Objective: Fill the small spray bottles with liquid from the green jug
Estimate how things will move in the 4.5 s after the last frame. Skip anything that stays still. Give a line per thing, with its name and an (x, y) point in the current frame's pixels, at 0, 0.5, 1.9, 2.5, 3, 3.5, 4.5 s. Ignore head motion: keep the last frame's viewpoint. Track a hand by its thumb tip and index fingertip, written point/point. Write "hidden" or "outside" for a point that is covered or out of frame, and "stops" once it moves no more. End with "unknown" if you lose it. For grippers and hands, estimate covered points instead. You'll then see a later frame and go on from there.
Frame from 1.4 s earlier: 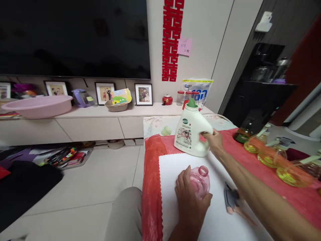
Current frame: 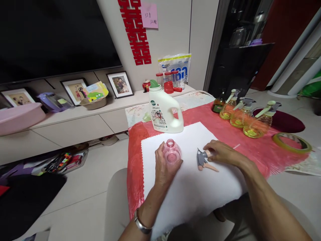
pink translucent bottle: (172, 153) (173, 154) (179, 158) (179, 159) (177, 159) (177, 158) (178, 161)
grey and pink spray head: (203, 159) (200, 136) (179, 141) (180, 140) (181, 140) (183, 139) (178, 143)
left hand: (179, 160)/(163, 143) (180, 163)/(167, 144) (188, 171)/(173, 144) (180, 176)/(174, 149) (176, 168)/(174, 149) (179, 160)/(177, 145) (178, 151)/(178, 143)
right hand: (210, 158)/(204, 151) (205, 140)/(207, 138) (178, 146)/(177, 145) (178, 144)/(179, 146) (178, 146)/(176, 142) (181, 144)/(179, 141) (177, 148)/(179, 148)

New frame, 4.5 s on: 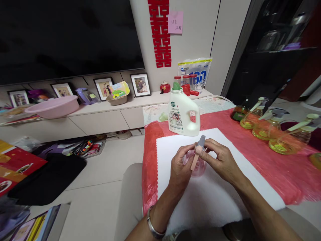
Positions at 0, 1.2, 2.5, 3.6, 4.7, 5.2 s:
left hand: (197, 154)/(196, 146) (197, 153)/(196, 148) (196, 151)/(195, 148) (197, 150)/(194, 149) (198, 152)/(199, 147) (205, 154)/(200, 149)

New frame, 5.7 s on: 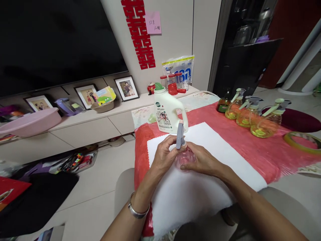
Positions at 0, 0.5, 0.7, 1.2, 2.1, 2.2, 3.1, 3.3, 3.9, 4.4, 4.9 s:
grey and pink spray head: (180, 136) (185, 137) (185, 138) (184, 139) (184, 140) (185, 140) (189, 140) (191, 141) (191, 142) (189, 139) (188, 139)
left hand: (186, 145)/(186, 141) (186, 146)/(189, 145) (187, 147)/(189, 146) (186, 146)/(188, 145) (190, 154)/(184, 145) (190, 152)/(183, 145) (191, 151)/(184, 144) (190, 149)/(185, 144) (188, 148)/(187, 141) (186, 148)/(184, 141) (191, 150)/(184, 144)
right hand: (183, 165)/(181, 153) (182, 165)/(180, 152) (183, 165)/(181, 153) (188, 149)/(181, 145) (182, 155)/(184, 147) (181, 156)/(182, 147) (181, 159)/(178, 146) (181, 159)/(179, 150) (181, 160)/(179, 151) (180, 160)/(178, 148) (180, 159)/(178, 148)

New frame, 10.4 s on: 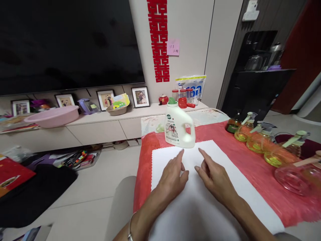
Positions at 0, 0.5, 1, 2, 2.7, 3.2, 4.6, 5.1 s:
pale green detergent jug: (179, 125) (179, 125) (179, 125) (179, 125) (175, 125) (196, 133) (201, 152) (201, 152)
pink translucent bottle: (294, 179) (294, 179) (294, 179) (294, 179) (294, 179) (294, 179) (301, 179) (231, 213)
grey and pink spray head: (314, 159) (314, 159) (314, 159) (314, 159) (314, 159) (314, 159) outside (282, 201)
left hand: (187, 173)/(186, 151) (181, 161)/(181, 141) (182, 162)/(183, 143) (179, 166)/(181, 157) (179, 167)/(181, 167) (174, 166)/(179, 165) (170, 154)/(167, 147) (189, 206)/(195, 185)
right hand: (198, 166)/(198, 150) (206, 162)/(209, 142) (206, 163)/(205, 141) (201, 165)/(197, 150) (185, 122)/(188, 123) (216, 136)/(217, 131) (283, 172)/outside (237, 226)/(246, 202)

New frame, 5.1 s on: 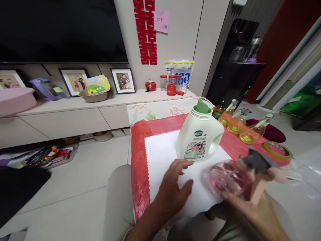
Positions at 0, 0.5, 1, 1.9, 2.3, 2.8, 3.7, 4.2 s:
pink translucent bottle: (227, 179) (182, 180) (183, 187) (158, 181) (156, 182) (157, 190) (143, 178) (196, 176)
grey and pink spray head: (260, 165) (193, 157) (200, 166) (169, 147) (165, 139) (167, 77) (153, 150) (153, 150)
left hand: (188, 181)/(193, 164) (200, 199)/(178, 161) (199, 200)/(181, 165) (180, 193)/(166, 159) (178, 196)/(166, 162) (175, 210)/(162, 169) (169, 190)/(151, 156) (205, 187)/(186, 153)
right hand: (224, 188)/(230, 170) (185, 192)/(191, 160) (191, 173)/(203, 147) (170, 156)/(172, 133) (167, 148)/(166, 134) (161, 93)/(167, 81) (175, 173)/(168, 164) (196, 188)/(211, 151)

